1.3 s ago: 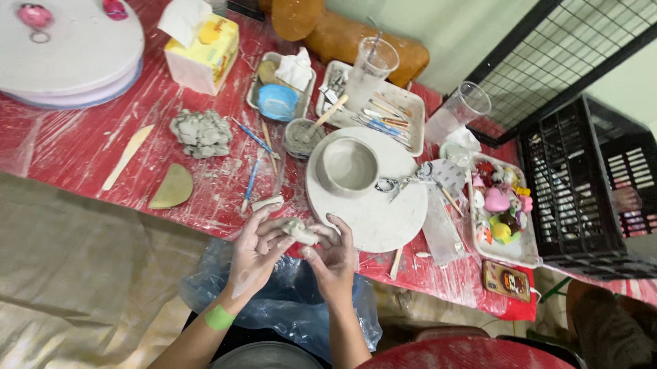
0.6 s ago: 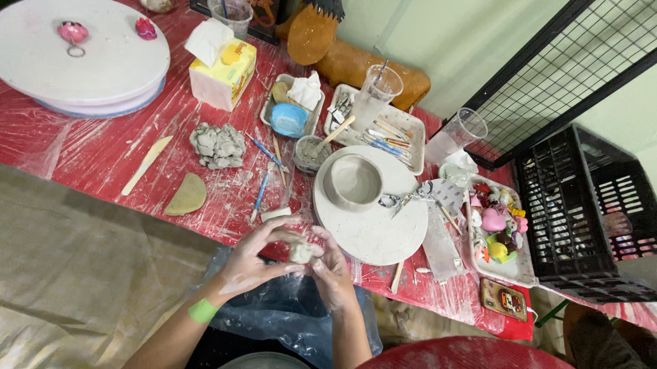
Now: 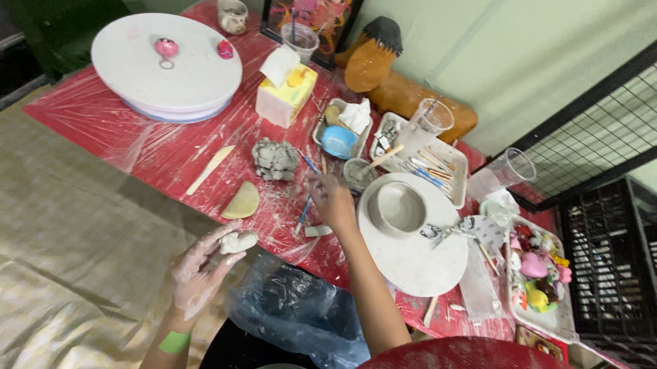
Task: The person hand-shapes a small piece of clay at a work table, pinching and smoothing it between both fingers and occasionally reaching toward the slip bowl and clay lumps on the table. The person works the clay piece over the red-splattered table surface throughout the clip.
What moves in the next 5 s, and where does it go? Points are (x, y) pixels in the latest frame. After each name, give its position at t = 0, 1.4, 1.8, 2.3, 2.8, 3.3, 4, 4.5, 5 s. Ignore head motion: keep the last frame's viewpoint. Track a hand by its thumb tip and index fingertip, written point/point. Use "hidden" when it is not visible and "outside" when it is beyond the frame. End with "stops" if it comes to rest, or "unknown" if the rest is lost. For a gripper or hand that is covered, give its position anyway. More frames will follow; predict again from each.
small gray clay figure: (238, 242) (357, 255) (429, 271) (469, 283) (444, 259) (388, 208) (390, 216) (365, 209) (356, 207)
left hand: (241, 253)/(229, 224) (356, 268)/(347, 240) (427, 282)/(422, 255) (464, 294)/(468, 275) (442, 271)/(442, 250) (388, 219)/(382, 198) (390, 227)/(382, 205) (366, 220)/(356, 199) (359, 218)/(348, 197)
right hand: (308, 187)/(309, 176) (388, 235)/(384, 231) (486, 281)/(480, 267) (503, 280)/(499, 272) (528, 257)/(528, 250) (417, 163)/(419, 162) (432, 155)/(428, 153) (366, 149)/(365, 140) (368, 143)/(366, 139)

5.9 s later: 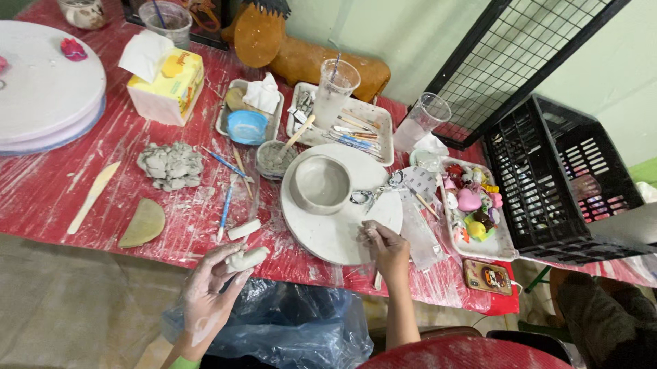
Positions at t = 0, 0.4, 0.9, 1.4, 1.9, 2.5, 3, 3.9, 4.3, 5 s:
small dab of wet clay: (365, 231) (380, 228) (384, 220) (388, 212) (368, 228) (362, 234) (348, 242) (364, 229) (365, 231) (367, 236)
right hand: (372, 227)/(368, 221) (389, 221)/(379, 217) (383, 219)/(386, 205) (387, 219)/(391, 203) (369, 230)/(376, 208) (367, 236)/(377, 216) (367, 236)/(365, 221) (361, 241)/(368, 234) (369, 234)/(373, 216) (372, 239)/(370, 232)

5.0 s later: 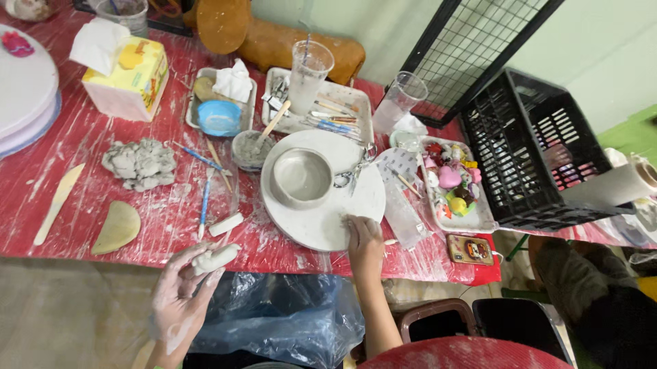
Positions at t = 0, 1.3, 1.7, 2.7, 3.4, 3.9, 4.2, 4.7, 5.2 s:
metal scissors: (356, 170) (366, 163) (371, 164) (372, 176) stops
right hand: (353, 223)/(351, 215) (349, 183)/(352, 165) (365, 194)/(369, 182) (362, 219)/(363, 210) (361, 217)/(362, 206) (343, 221)/(353, 210) (349, 227)/(346, 214) (357, 228)/(354, 211) (354, 219)/(352, 213)

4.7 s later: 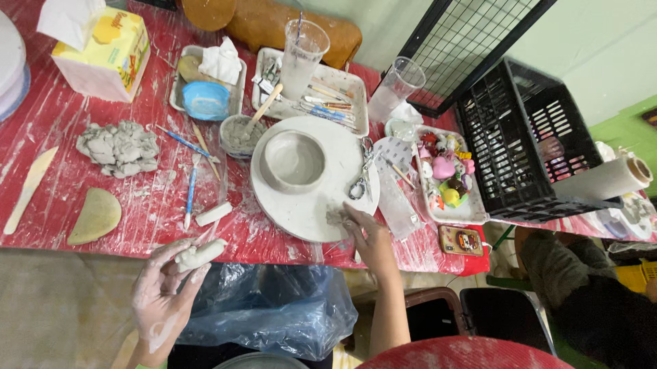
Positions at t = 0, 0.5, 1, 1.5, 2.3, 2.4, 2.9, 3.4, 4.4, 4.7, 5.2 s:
small gray clay figure: (200, 255) (205, 250) (208, 248) (212, 245) (223, 246) (220, 247) (223, 245) (223, 246) (230, 244) (234, 245) (240, 249)
small dab of wet clay: (336, 216) (333, 213) (327, 210) (332, 208) (335, 210) (332, 209) (345, 207) (343, 207) (354, 206) (335, 217) (330, 227)
left hand: (205, 272)/(183, 244) (211, 267)/(192, 239) (212, 264)/(194, 235) (216, 261)/(198, 232) (224, 263)/(207, 233) (223, 263)/(205, 233) (225, 261)/(207, 232) (224, 263)/(207, 234) (233, 260)/(216, 233) (235, 261)/(223, 234) (241, 263)/(231, 241)
right hand: (348, 223)/(346, 205) (345, 213)/(344, 207) (335, 212)/(334, 204) (342, 207)/(341, 199) (342, 211)/(344, 204) (343, 210)/(344, 202) (351, 207)/(349, 197) (352, 208)/(350, 198) (357, 208)/(359, 194) (342, 215)/(342, 209) (340, 222)/(333, 218)

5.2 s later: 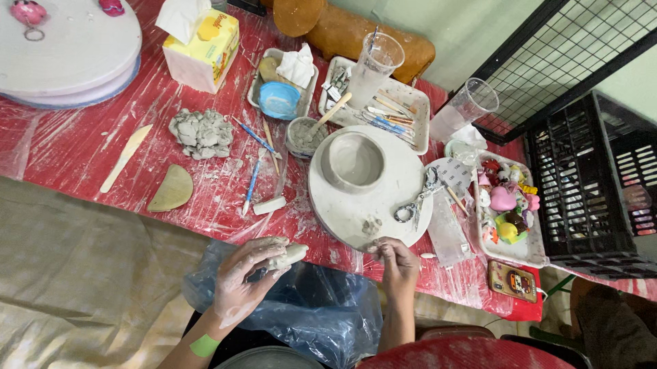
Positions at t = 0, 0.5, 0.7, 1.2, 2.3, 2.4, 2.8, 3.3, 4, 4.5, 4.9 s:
small gray clay figure: (286, 256) (300, 257) (305, 260) (304, 258) (297, 258) (300, 259) (300, 258) (312, 259) (315, 255) (311, 251) (310, 252)
small dab of wet clay: (373, 248) (340, 264) (336, 264) (336, 263) (374, 243) (374, 243) (365, 225) (345, 252) (328, 260) hidden hidden
left hand: (285, 270)/(280, 247) (298, 272)/(293, 244) (303, 275)/(299, 247) (303, 272)/(299, 247) (295, 272)/(290, 247) (299, 274)/(293, 247) (299, 273)/(294, 244) (309, 272)/(307, 246) (313, 269)/(312, 236) stops
right hand: (383, 244)/(377, 239) (340, 262)/(348, 257) (335, 265)/(343, 263) (343, 264)/(343, 253) (374, 246)/(379, 243) (371, 248)/(376, 244) (370, 227)/(373, 223) (354, 257)/(355, 250) (331, 266)/(335, 258) (323, 271)/(334, 254) (324, 269)/(331, 260)

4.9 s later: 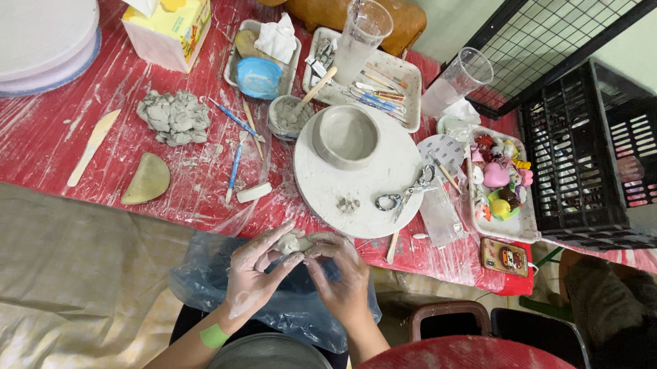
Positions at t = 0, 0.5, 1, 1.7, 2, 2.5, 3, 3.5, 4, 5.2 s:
small gray clay figure: (293, 243) (289, 240) (291, 246) (301, 247) (298, 245) (303, 250) (302, 250) (304, 257) (305, 256) (297, 250)
left hand: (297, 260)/(291, 222) (294, 253)/(281, 213) (294, 260)/(281, 215) (301, 261)/(275, 210) (297, 259)/(276, 209) (299, 264)/(293, 223) (297, 264)/(288, 223) (293, 267)/(293, 229) (295, 265)/(292, 228) (297, 264)/(278, 220)
right hand: (308, 260)/(315, 250) (318, 261)/(326, 251) (358, 211)/(360, 207) (313, 259)/(318, 239) (317, 262)/(317, 237) (320, 258)/(317, 240) (317, 268)/(319, 242) (325, 267)/(322, 244) (330, 256)/(321, 242) (313, 257)/(323, 253)

